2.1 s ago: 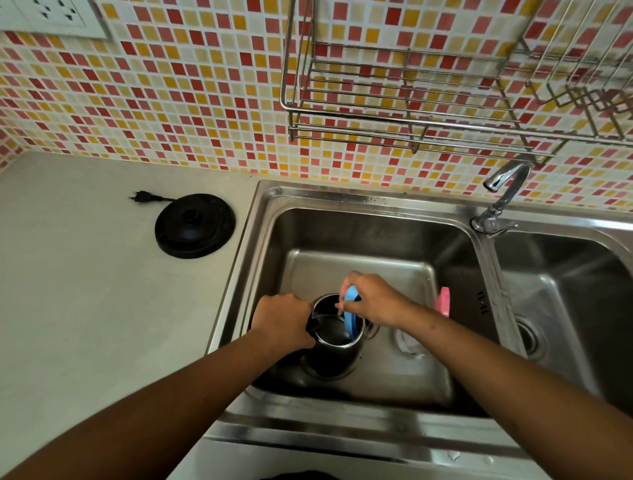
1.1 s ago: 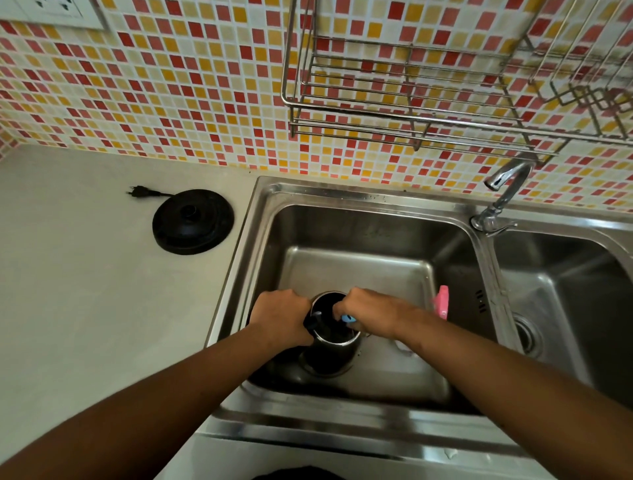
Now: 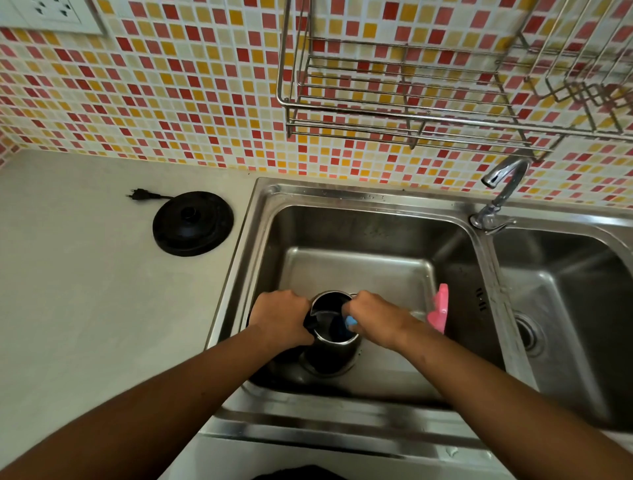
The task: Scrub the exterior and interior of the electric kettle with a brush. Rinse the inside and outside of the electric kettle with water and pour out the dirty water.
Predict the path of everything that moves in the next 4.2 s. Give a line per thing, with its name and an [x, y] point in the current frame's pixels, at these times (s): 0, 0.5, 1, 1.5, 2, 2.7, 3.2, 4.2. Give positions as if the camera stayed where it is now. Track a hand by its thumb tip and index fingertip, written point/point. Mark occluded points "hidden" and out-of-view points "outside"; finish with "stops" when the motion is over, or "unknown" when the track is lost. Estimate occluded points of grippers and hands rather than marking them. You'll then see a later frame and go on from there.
stainless steel electric kettle with black lid and handle: [331, 336] [331, 337] [335, 335] [341, 312] [340, 313] [339, 311] [332, 293] [408, 267]
blue scrubbing brush: [350, 323] [346, 319] [363, 306] [399, 315] [415, 309] [398, 310] [425, 307] [425, 307]
chrome faucet lever: [500, 226] [500, 226] [500, 226] [500, 226] [500, 226] [500, 226] [501, 225] [517, 204]
left hand: [309, 333]/[304, 315] [308, 333]/[303, 317] [311, 332]/[307, 314] [336, 316]/[319, 292] [293, 300]/[304, 307] [323, 362]/[305, 333] [316, 317]/[298, 300] [393, 199]/[373, 214]
right hand: [353, 324]/[347, 320] [350, 318]/[344, 314] [370, 275]/[371, 284] [440, 338]/[425, 322] [421, 328]/[417, 310] [378, 344]/[381, 333] [485, 240]/[510, 225] [435, 214]/[427, 205]

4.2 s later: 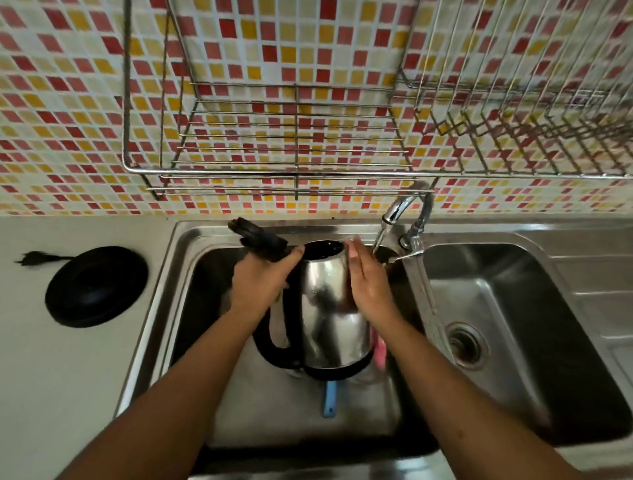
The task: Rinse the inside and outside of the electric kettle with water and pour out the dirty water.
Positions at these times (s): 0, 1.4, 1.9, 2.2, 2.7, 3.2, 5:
stainless steel electric kettle with black lid and handle: [329, 310] [353, 285] [364, 286] [367, 285] [360, 271] [340, 269] [354, 280]
chrome faucet lever: [407, 256] [407, 256] [407, 256] [407, 256] [407, 256] [407, 256] [421, 246]
left hand: [301, 243]/[289, 256] [347, 274]/[317, 250] unknown
right hand: [351, 250]/[346, 239] [405, 234]/[370, 241] [392, 247]/[374, 242] [386, 241]/[368, 241] [404, 234]/[387, 230] [368, 226]/[370, 218] [418, 247]/[401, 246]

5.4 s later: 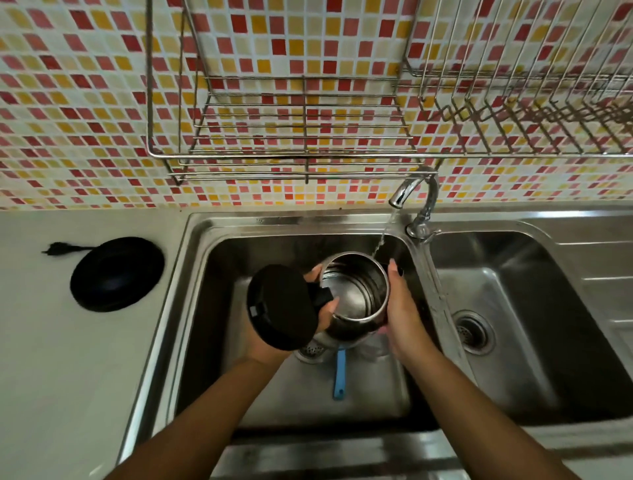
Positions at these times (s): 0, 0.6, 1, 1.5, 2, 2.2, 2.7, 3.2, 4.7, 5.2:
stainless steel electric kettle with black lid and handle: [343, 284] [315, 314] [279, 380] [259, 380] [238, 369] [233, 369] [276, 354] [343, 286] [370, 267] [381, 273]

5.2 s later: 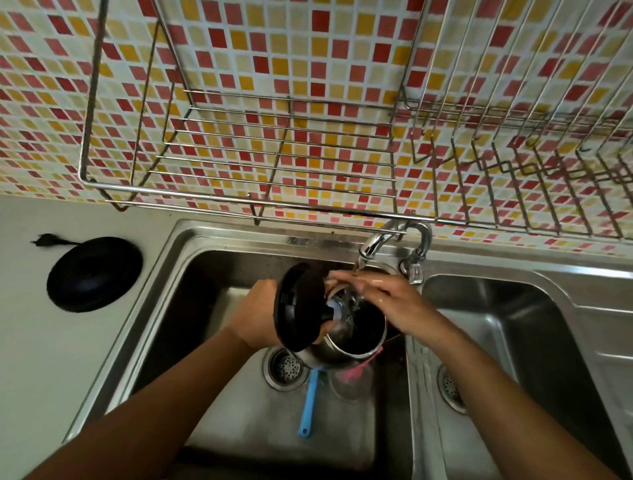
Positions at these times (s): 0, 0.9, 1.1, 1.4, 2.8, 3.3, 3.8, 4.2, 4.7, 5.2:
stainless steel electric kettle with black lid and handle: [342, 327] [334, 312] [318, 300] [315, 289] [305, 339] [275, 345] [277, 357] [245, 373] [205, 381] [208, 364]
left hand: [322, 312]/[308, 310] [319, 296]/[299, 274] [299, 278]/[282, 264] [302, 266]/[283, 256] [251, 375]/[231, 333] [207, 374]/[192, 335] [215, 397]/[199, 354] [248, 400]/[238, 350] [306, 381]/[292, 350] [304, 385]/[297, 343]
right hand: [355, 284]/[337, 280] [385, 286]/[362, 280] [353, 273]/[342, 265] [357, 270]/[346, 275] [348, 295]/[320, 304] [321, 317]/[287, 320] [319, 335]/[282, 335] [341, 337]/[333, 318] [399, 391]/[426, 362] [397, 391]/[427, 362]

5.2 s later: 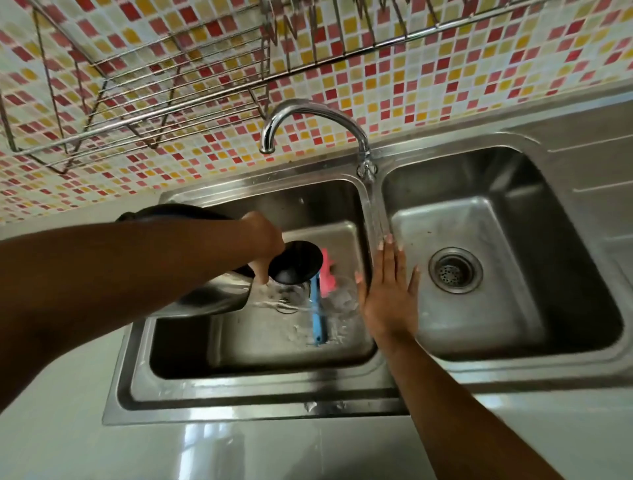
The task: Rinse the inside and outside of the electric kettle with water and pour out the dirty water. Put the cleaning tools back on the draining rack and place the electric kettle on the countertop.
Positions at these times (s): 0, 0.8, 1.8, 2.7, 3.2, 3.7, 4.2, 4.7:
stainless steel electric kettle with black lid and handle: [198, 290] [196, 297] [205, 317] [207, 306] stops
blue scrubbing brush: [315, 302] [315, 302] [315, 302] [308, 287] [316, 289] [291, 277] outside [126, 64]
clear spray bottle with pink trigger: [334, 288] [334, 288] [334, 288] [339, 289] [340, 289] [321, 274] outside outside
left hand: [265, 283]/[260, 255] [218, 269]/[206, 257] [183, 337]/[169, 327] [303, 296]/[295, 285] [321, 304]/[319, 308] [279, 300]/[284, 301] outside [102, 80]/[118, 89]
right hand: [360, 274]/[385, 244] [277, 251]/[291, 227] [228, 286]/[249, 276] [324, 287]/[329, 260] [323, 295]/[331, 259] [298, 266]/[308, 237] unknown

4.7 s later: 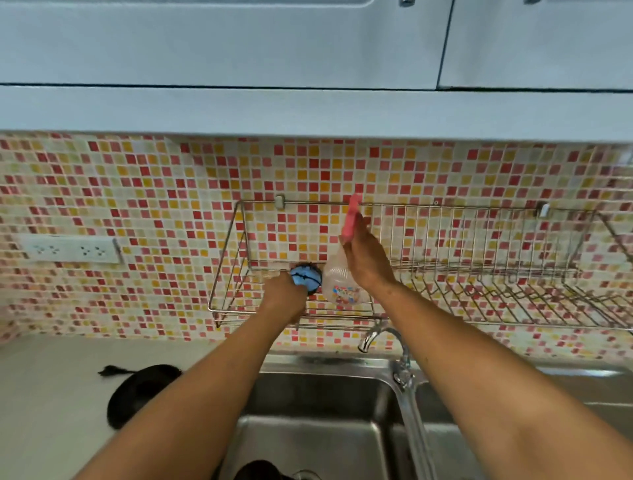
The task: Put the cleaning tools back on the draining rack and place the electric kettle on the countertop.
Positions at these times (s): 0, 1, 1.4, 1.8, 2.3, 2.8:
stainless steel electric kettle with black lid and handle: [260, 471] outside outside [252, 454] [136, 366] [112, 358]
blue scrubbing brush: [303, 282] [298, 296] stops
left hand: [297, 291]/[293, 293] outside/[216, 458] outside [214, 446]/[222, 417] [104, 345]/[111, 330] [88, 334]/[95, 321]
right hand: [346, 226]/[347, 205] [281, 452]/[296, 444] [284, 474]/outside [294, 415]/[294, 417] [178, 328]/[188, 326] [150, 322]/[171, 317]

